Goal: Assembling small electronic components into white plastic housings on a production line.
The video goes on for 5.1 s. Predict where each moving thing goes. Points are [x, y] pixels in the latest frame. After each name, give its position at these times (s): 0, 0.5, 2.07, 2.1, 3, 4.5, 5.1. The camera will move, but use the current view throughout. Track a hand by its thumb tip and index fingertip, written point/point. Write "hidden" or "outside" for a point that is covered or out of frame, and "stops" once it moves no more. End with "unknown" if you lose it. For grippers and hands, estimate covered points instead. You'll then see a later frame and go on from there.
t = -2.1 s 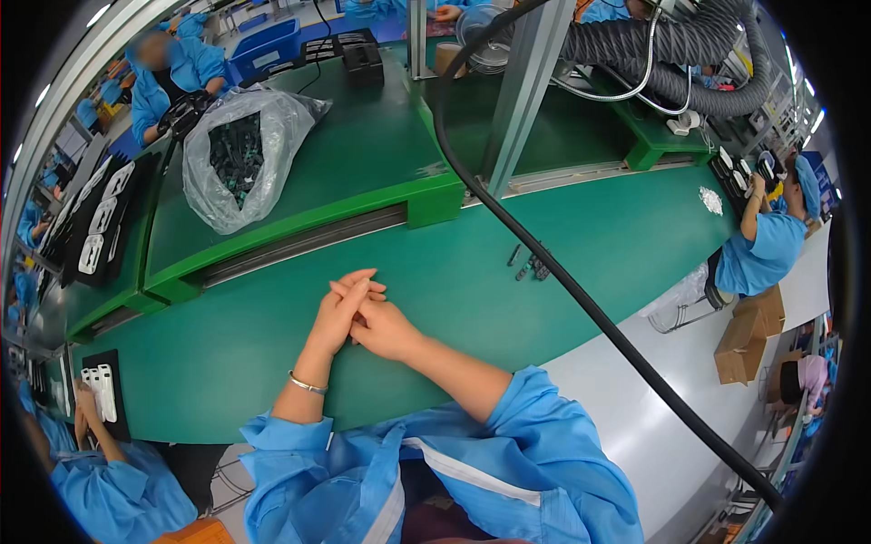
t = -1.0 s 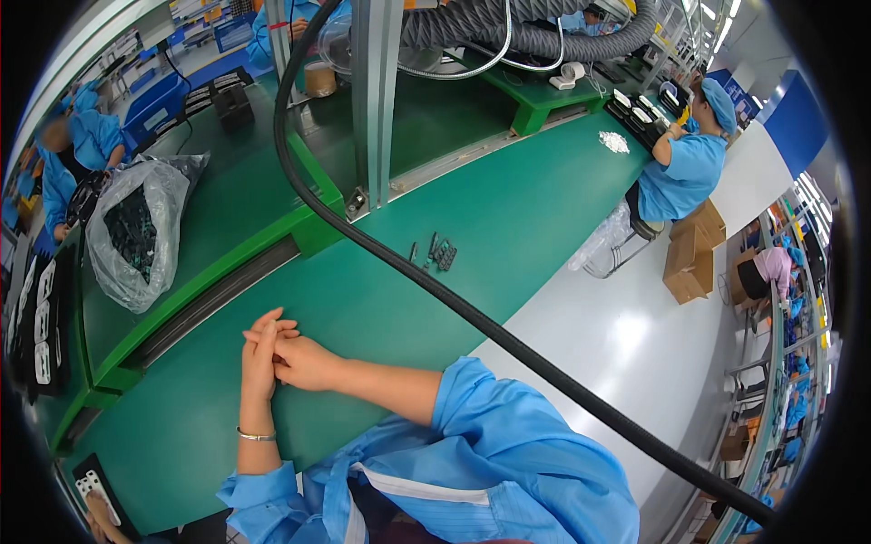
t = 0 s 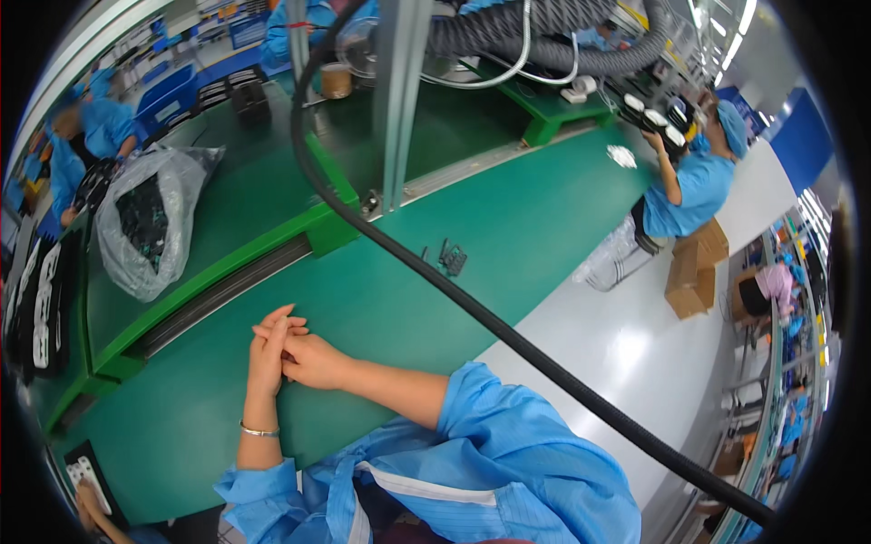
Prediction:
black foam mat: hidden [678, 131] [564, 201] [563, 203] [591, 338] [498, 316] [498, 316]
white plastic housing: hidden hidden [610, 165] [608, 167] [592, 246] [499, 398] [499, 398]
white plastic housing: hidden hidden [592, 182] [591, 184] [611, 302] [566, 323] [566, 323]
white plastic housing: hidden hidden [579, 223] [579, 229] [647, 381] [510, 220] [562, 247]
left hand: [280, 318]/[290, 308] [281, 328]/[293, 310] [413, 328]/[417, 316] [422, 330]/[426, 318] [542, 312]/[540, 305] [570, 414]/[569, 422] [614, 314]/[608, 313]
right hand: [280, 363]/[257, 328] [335, 363]/[312, 327] [609, 252]/[600, 248] [610, 256]/[600, 252] [631, 377]/[615, 369] [598, 205]/[584, 196] [600, 197]/[598, 192]

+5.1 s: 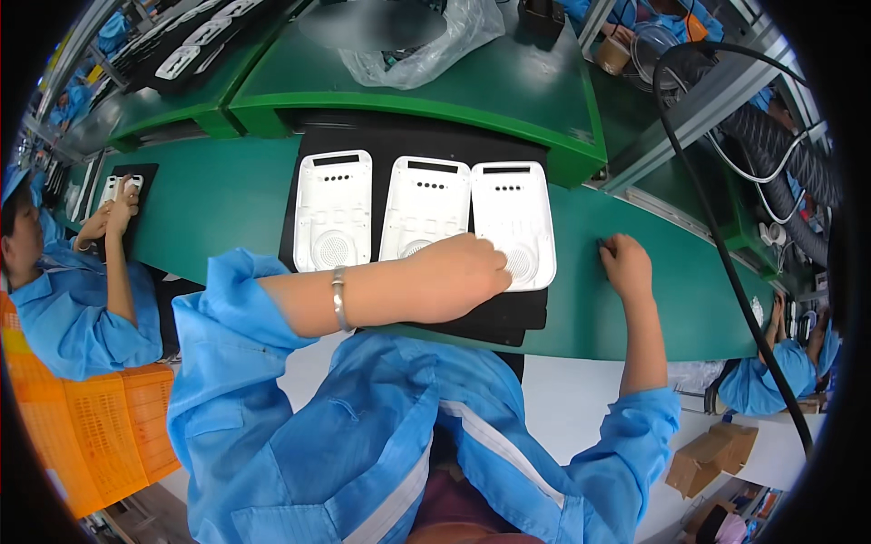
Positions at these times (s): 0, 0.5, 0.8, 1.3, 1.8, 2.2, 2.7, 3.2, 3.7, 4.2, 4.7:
small dark button strip: hidden [587, 219] [574, 214] [511, 193] [507, 193] [505, 194] hidden hidden hidden hidden hidden
small dark button strip: hidden hidden hidden hidden hidden [395, 18] [419, 93] [378, 135] [352, 165] [348, 181] [347, 172]
small dark button strip: hidden hidden hidden hidden hidden hidden [419, 128] [433, 168] [443, 184] [430, 175] [430, 177]
left hand: [491, 286]/[487, 280] [390, 40]/[401, 21] [391, 48]/[404, 32] [396, 52]/[404, 44] [403, 27]/[400, 13] [390, 17]/[387, 5] [405, 100]/[418, 74] [370, 145]/[374, 111] [340, 163]/[340, 153] [341, 183]/[339, 177] [332, 173]/[336, 167]
right hand: [607, 251]/[611, 247] [596, 219]/[587, 213] [580, 222]/[576, 212] [528, 205]/[522, 192] [528, 206]/[519, 196] [528, 209]/[516, 194] [425, 132]/[433, 110] [435, 173]/[440, 155] [457, 193]/[453, 183] [452, 182]/[446, 177] [452, 185]/[445, 178]

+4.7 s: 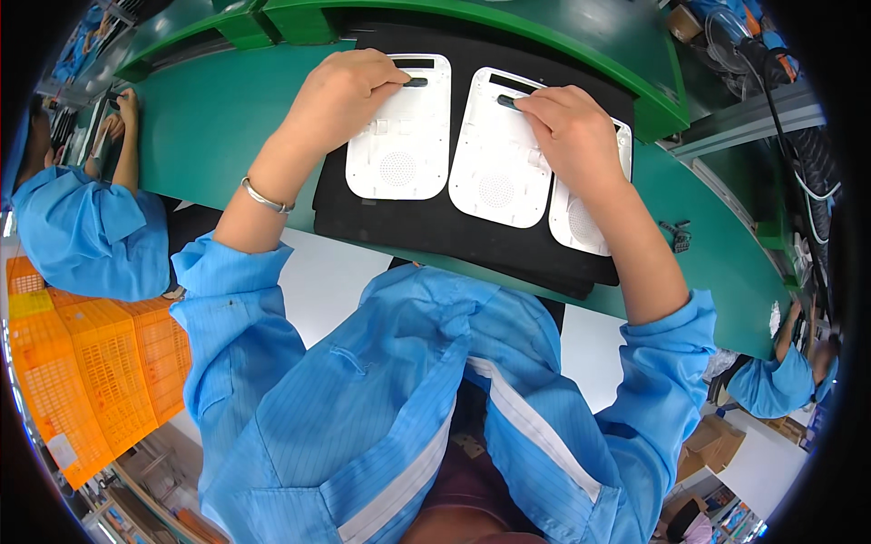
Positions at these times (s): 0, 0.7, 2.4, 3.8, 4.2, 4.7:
black foam mat: [470, 156] [470, 156] [470, 156] [470, 151] [366, 112] [328, 78]
white plastic housing: [401, 128] [401, 128] [401, 128] [472, 133] [354, 88] [382, 64]
white plastic housing: [502, 148] [502, 148] [502, 148] [515, 143] [367, 90] [346, 75]
white plastic housing: [587, 193] [587, 193] [587, 193] [585, 190] [413, 107] [347, 87]
small dark button strip: hidden hidden [590, 137] [556, 118] [405, 79] [405, 83]
small dark button strip: [412, 82] [411, 80] [404, 78] [410, 49] [321, 64] hidden
small dark button strip: [510, 102] [508, 101] [516, 104] [499, 81] [363, 67] hidden
left hand: [394, 82]/[398, 75] [387, 88]/[398, 71] [508, 144]/[512, 90] [441, 208]/[442, 171] [312, 145]/[314, 129] [355, 100]/[329, 73]
right hand: [534, 115]/[527, 106] [534, 125]/[526, 105] [594, 171]/[606, 135] [615, 204]/[598, 168] [680, 200]/[677, 184] [690, 226]/[694, 215]

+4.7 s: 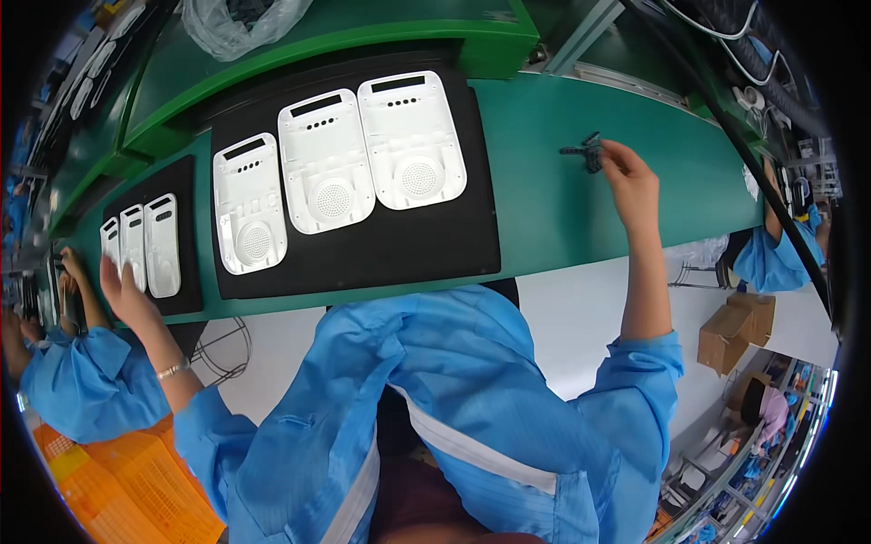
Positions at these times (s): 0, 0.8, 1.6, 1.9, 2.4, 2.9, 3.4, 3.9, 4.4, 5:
small dark button strip: hidden hidden [543, 136] [457, 115] [394, 109] [399, 107] [403, 106] hidden hidden hidden
small dark button strip: hidden hidden hidden [258, 51] [277, 135] [303, 152] [260, 157] [266, 174] [267, 164] [262, 166]
small dark button strip: hidden hidden hidden hidden [282, 144] [304, 155] [328, 128] [325, 133] stops
left hand: [124, 265]/[106, 254] [273, 8]/outside [240, 2]/[233, 4] [263, 66]/[270, 59] [271, 160]/[278, 145] [295, 176]/[292, 149] [241, 172]/[239, 158] [245, 185]/[249, 172] [248, 181]/[252, 168] [240, 190]/[242, 166]
right hand: [604, 161]/[606, 139] [578, 148]/[570, 140] [546, 144]/[545, 137] [476, 125]/[473, 111] [417, 109]/[407, 106] [316, 154]/[303, 128] [329, 134]/[322, 120] [338, 135]/[329, 127] stops

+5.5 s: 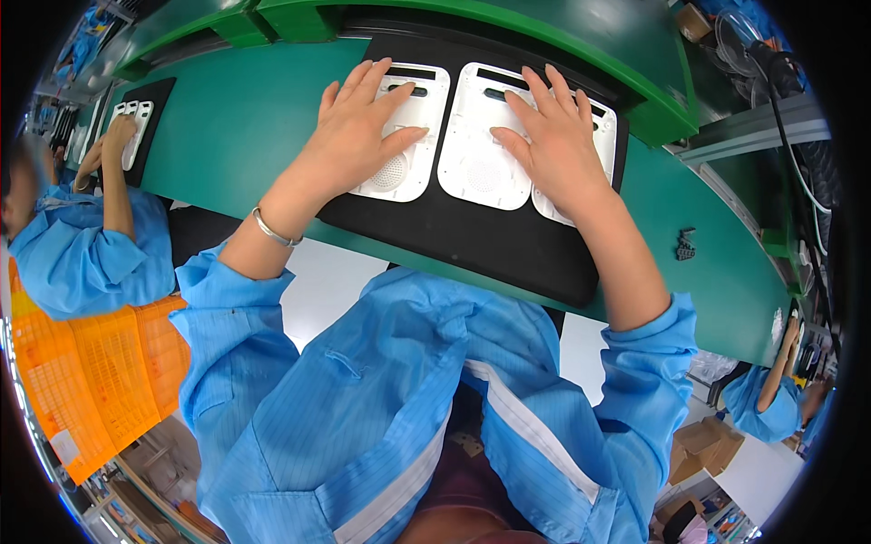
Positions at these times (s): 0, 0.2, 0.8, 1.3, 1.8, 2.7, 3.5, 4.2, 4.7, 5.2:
black foam mat: [476, 163] [476, 163] [476, 163] [476, 163] [476, 163] [476, 163] [484, 175] [488, 169] [404, 155] [235, 124]
white plastic housing: [400, 133] [400, 133] [400, 133] [400, 133] [400, 133] [400, 133] [394, 137] [384, 116] [277, 104] [173, 121]
white plastic housing: [487, 136] [487, 136] [487, 136] [487, 136] [487, 136] [487, 136] [480, 139] [477, 133] [357, 97] [206, 110]
white plastic housing: [574, 163] [574, 163] [574, 163] [574, 163] [574, 163] [574, 163] [556, 163] [549, 161] [436, 116] [251, 97]
small dark button strip: hidden hidden hidden hidden hidden hidden [572, 130] [572, 130] [461, 74] hidden
small dark button strip: [412, 91] [412, 91] [412, 91] [412, 91] [412, 91] hidden [380, 96] [378, 84] hidden hidden
small dark button strip: [498, 95] [498, 95] hidden hidden hidden hidden [479, 101] [477, 99] [361, 59] hidden
left hand: [414, 131]/[406, 87] [460, 128]/[460, 78] [500, 141]/[507, 98] [569, 153]/[574, 101] [572, 165]/[562, 122] [536, 152]/[545, 114] [355, 106]/[361, 69] [286, 176]/[293, 142] [266, 196]/[290, 171] [189, 175]/[193, 160]
right hand: [501, 134]/[517, 97] [510, 140]/[528, 100] [573, 154]/[581, 119] [584, 138]/[596, 106] [572, 152]/[582, 118] [554, 157]/[563, 129] [594, 197]/[605, 172] [570, 212]/[578, 198] [488, 196]/[492, 176] [567, 221]/[564, 208]

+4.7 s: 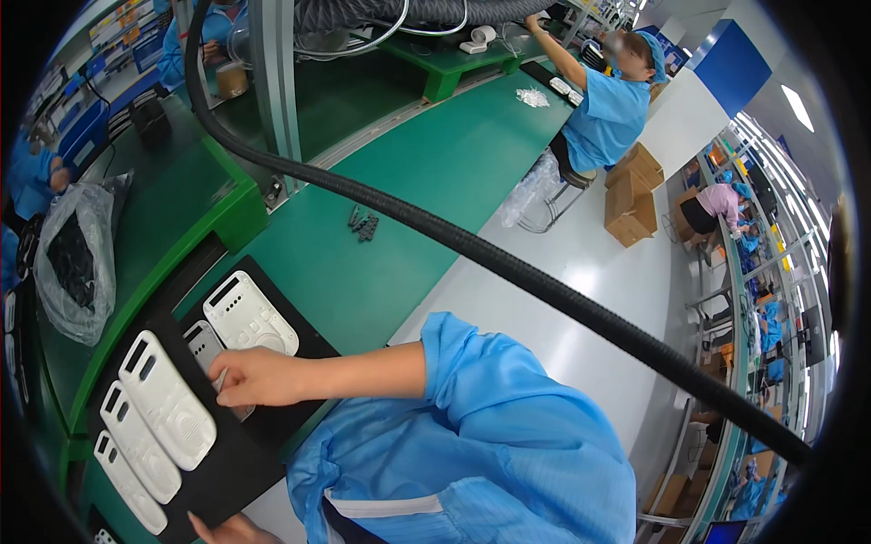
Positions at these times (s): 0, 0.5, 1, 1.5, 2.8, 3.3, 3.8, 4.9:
black foam mat: [184, 435] [137, 496] [134, 498] [134, 498] hidden hidden hidden hidden
black foam mat: [272, 340] [272, 340] [272, 340] [240, 382] [253, 370] stops
white plastic housing: [131, 483] [118, 528] [115, 521] [115, 521] hidden hidden hidden hidden
white plastic housing: [140, 442] [120, 504] [121, 500] [121, 500] hidden hidden hidden hidden
white plastic housing: [167, 400] [122, 472] [130, 477] [130, 477] hidden hidden hidden hidden
white plastic housing: [252, 320] [252, 320] [252, 320] [253, 329] [272, 316] stops
small dark button strip: hidden hidden hidden hidden hidden [370, 229] [359, 222] [339, 247]
left hand: [188, 515]/[180, 490] outside/[153, 535] outside [178, 475]/[167, 463] [84, 294]/[83, 272] [84, 280]/[80, 265] [83, 282]/[82, 271] [61, 291]/[49, 279]
right hand: [226, 400]/[220, 382] [277, 336]/[271, 330] [303, 308]/[294, 299] [298, 308]/[290, 290] [338, 251]/[329, 249] [384, 227]/[376, 219] [365, 217]/[363, 213] [348, 252]/[343, 245]

